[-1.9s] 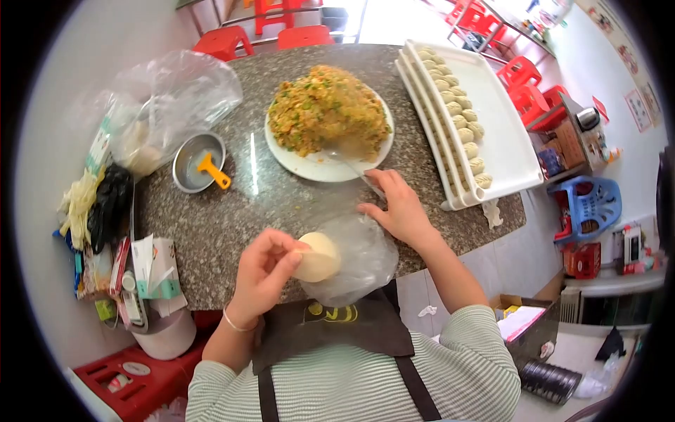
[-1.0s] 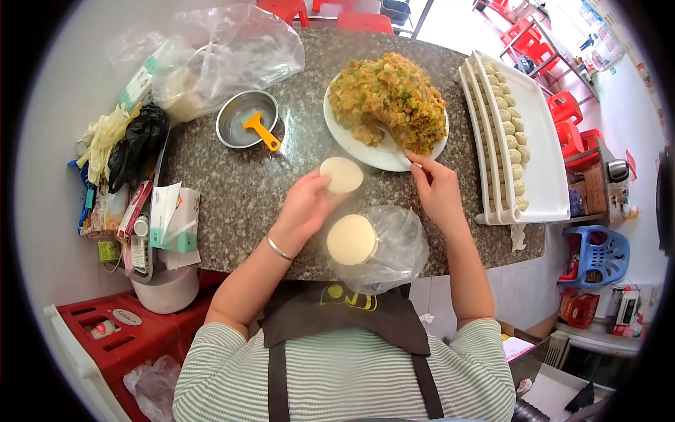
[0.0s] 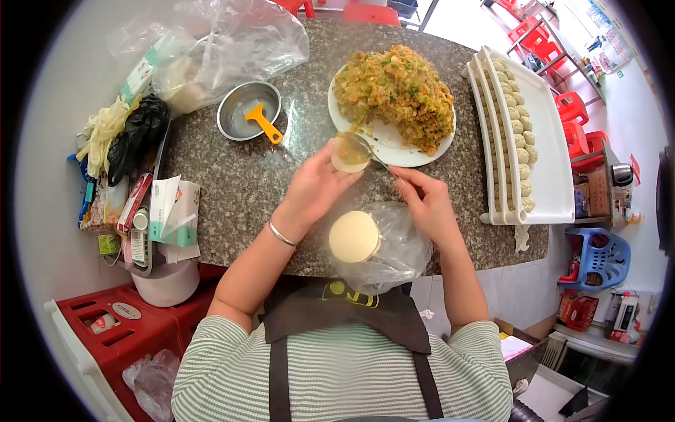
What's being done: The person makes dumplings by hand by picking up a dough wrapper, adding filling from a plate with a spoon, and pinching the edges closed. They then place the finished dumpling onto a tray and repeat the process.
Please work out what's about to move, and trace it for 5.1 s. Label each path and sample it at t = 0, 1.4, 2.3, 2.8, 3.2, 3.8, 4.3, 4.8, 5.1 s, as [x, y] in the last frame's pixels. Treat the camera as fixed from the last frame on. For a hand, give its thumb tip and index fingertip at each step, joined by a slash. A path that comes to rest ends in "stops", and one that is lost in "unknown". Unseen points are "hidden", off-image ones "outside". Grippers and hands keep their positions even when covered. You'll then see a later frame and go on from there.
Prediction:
metal spoon: [374, 157] [378, 151] [399, 150] stops
round dumpling wrapper: [350, 155] [337, 148] [376, 143] [380, 151] [380, 151] [382, 154] [384, 157] stops
left hand: [332, 142]/[354, 138] [323, 139]/[337, 132] [367, 155]/[371, 137] [372, 160]/[377, 146] [368, 157]/[372, 142] [371, 160]/[375, 146] [372, 163]/[377, 147] [370, 156]/[372, 143] [374, 161]/[378, 154]
right hand: [399, 181]/[393, 167] [406, 183]/[401, 168] [390, 147]/[385, 143] [388, 150]/[390, 148] stops

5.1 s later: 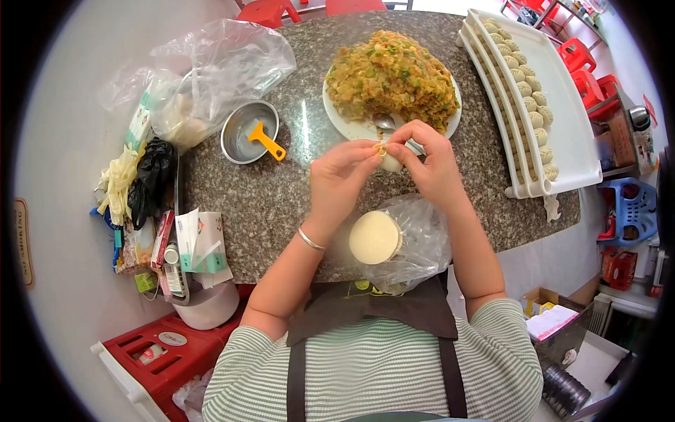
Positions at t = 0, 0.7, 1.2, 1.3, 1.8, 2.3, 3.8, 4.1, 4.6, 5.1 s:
round dumpling wrapper: [387, 156] [387, 157] [387, 161] [387, 161] [388, 161] [392, 162] [385, 156] [383, 150] [555, 128] [552, 131]
left hand: [376, 160]/[379, 152] [375, 160]/[379, 150] [378, 159]/[378, 150] [374, 158]/[374, 148] [376, 159]/[377, 150] [376, 163]/[378, 156] [363, 148]/[386, 146] [363, 150]/[379, 139] [377, 223]/[376, 218] [365, 230]/[363, 218]
right hand: [392, 148]/[393, 144] [392, 149]/[394, 146] [388, 151]/[390, 148] [388, 149]/[392, 147] [388, 148]/[392, 146] [390, 149]/[390, 146] [396, 139]/[389, 134] [390, 148]/[393, 126] [560, 138]/[562, 110] [563, 138]/[564, 122]

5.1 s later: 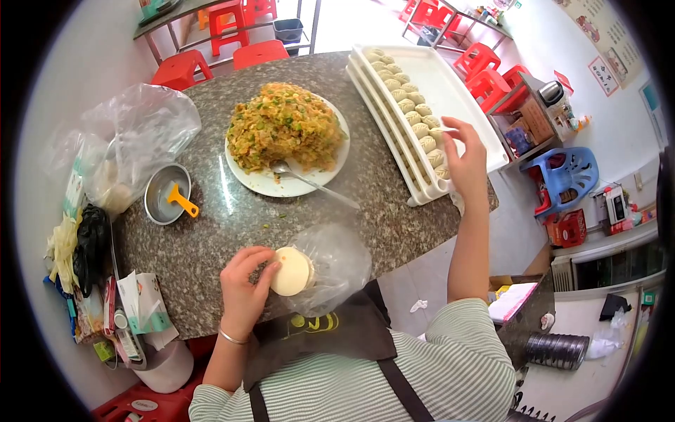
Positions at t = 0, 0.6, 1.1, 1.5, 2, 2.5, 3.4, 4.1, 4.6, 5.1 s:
metal spoon: [310, 183] [310, 183] [320, 179] [327, 179] [313, 191] [289, 205] [306, 183] [294, 181] stops
round dumpling wrapper: [289, 271] [287, 270] [254, 229] [276, 213] [273, 208] [268, 207] [273, 178] [275, 187] [267, 187] [273, 192]
left hand: [275, 265]/[271, 254] [259, 263]/[257, 252] [236, 229]/[247, 216] [253, 206]/[269, 194] [247, 200]/[266, 190] [242, 201]/[258, 189] [268, 189]/[266, 167] [266, 202]/[262, 187] [259, 199]/[256, 186] [264, 202]/[262, 193]
right hand: [447, 137]/[447, 123] [329, 198]/[326, 177] [351, 201]/[341, 188] [349, 202]/[342, 191] [344, 225]/[337, 212] [326, 225]/[315, 212] [318, 185]/[313, 172] [282, 177]/[281, 174] [276, 182]/[276, 179] [275, 185]/[277, 184]

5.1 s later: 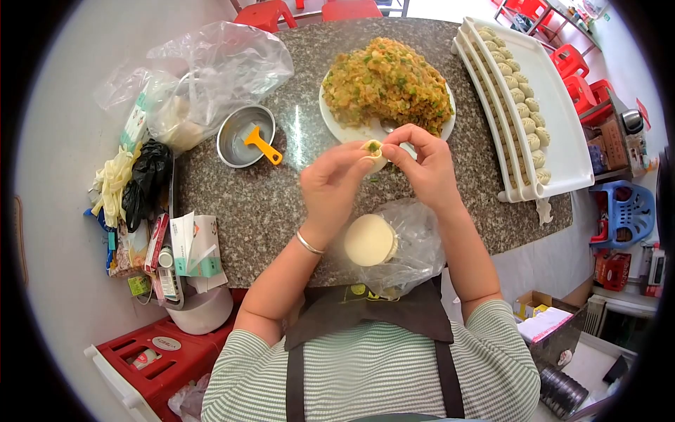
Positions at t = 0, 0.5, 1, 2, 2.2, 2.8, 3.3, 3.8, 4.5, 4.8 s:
round dumpling wrapper: [374, 154] [379, 154] [380, 155] [378, 162] [378, 161] [382, 161] [385, 165] [380, 163] [378, 168] [384, 168]

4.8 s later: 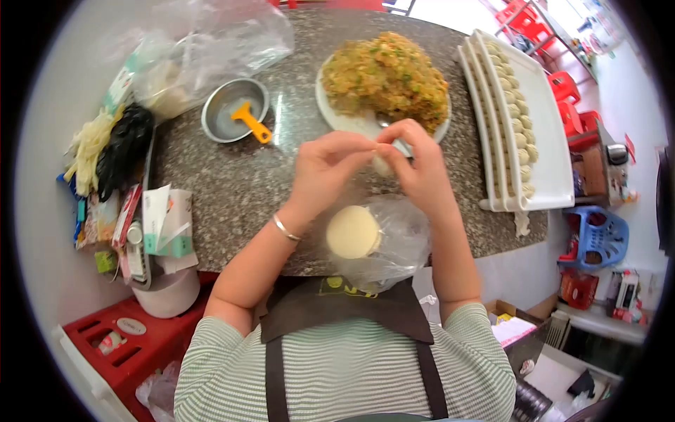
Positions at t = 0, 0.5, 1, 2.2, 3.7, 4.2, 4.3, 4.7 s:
metal spoon: [400, 143] [400, 143] [400, 143] [400, 143] [418, 145] [402, 156] [396, 157] [391, 157]
round dumpling wrapper: [381, 160] [369, 155] [365, 154] [516, 157] [535, 170] stops
round dumpling wrapper: [352, 232] [352, 232] [352, 232] [352, 232] [322, 185] [363, 165] [367, 164] [358, 158]
left hand: [365, 156]/[370, 148] [361, 146]/[366, 140] [357, 146]/[361, 141] [372, 188]/[382, 163] [302, 179]/[319, 168] [341, 153]/[364, 149] [347, 146]/[367, 142] [340, 142]/[361, 135]
right hand: [384, 148]/[387, 143] [378, 144]/[381, 141] [374, 144]/[376, 140] [504, 169]/[518, 140] [438, 180]/[432, 165] [421, 190]/[416, 174] [409, 190]/[403, 175] [410, 192]/[403, 177]

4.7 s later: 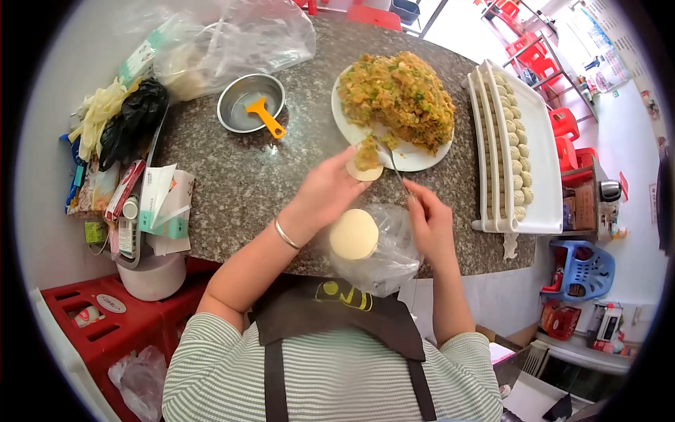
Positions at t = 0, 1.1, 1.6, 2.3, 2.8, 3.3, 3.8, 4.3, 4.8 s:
metal spoon: [395, 169] [381, 167] [400, 152] [409, 154] stops
round dumpling wrapper: [365, 166] [345, 153] [357, 143] [373, 140] [377, 151] [379, 154] stops
left hand: [352, 147]/[372, 144] [336, 137]/[351, 134] [365, 153]/[363, 129] [372, 151]/[376, 136] [375, 156]/[381, 144] [374, 156]/[379, 146] [373, 156]/[377, 143] stops
right hand: [409, 204]/[405, 188] [406, 200]/[400, 184] [416, 173]/[416, 160] [392, 145]/[389, 141] [394, 149]/[395, 147] stops

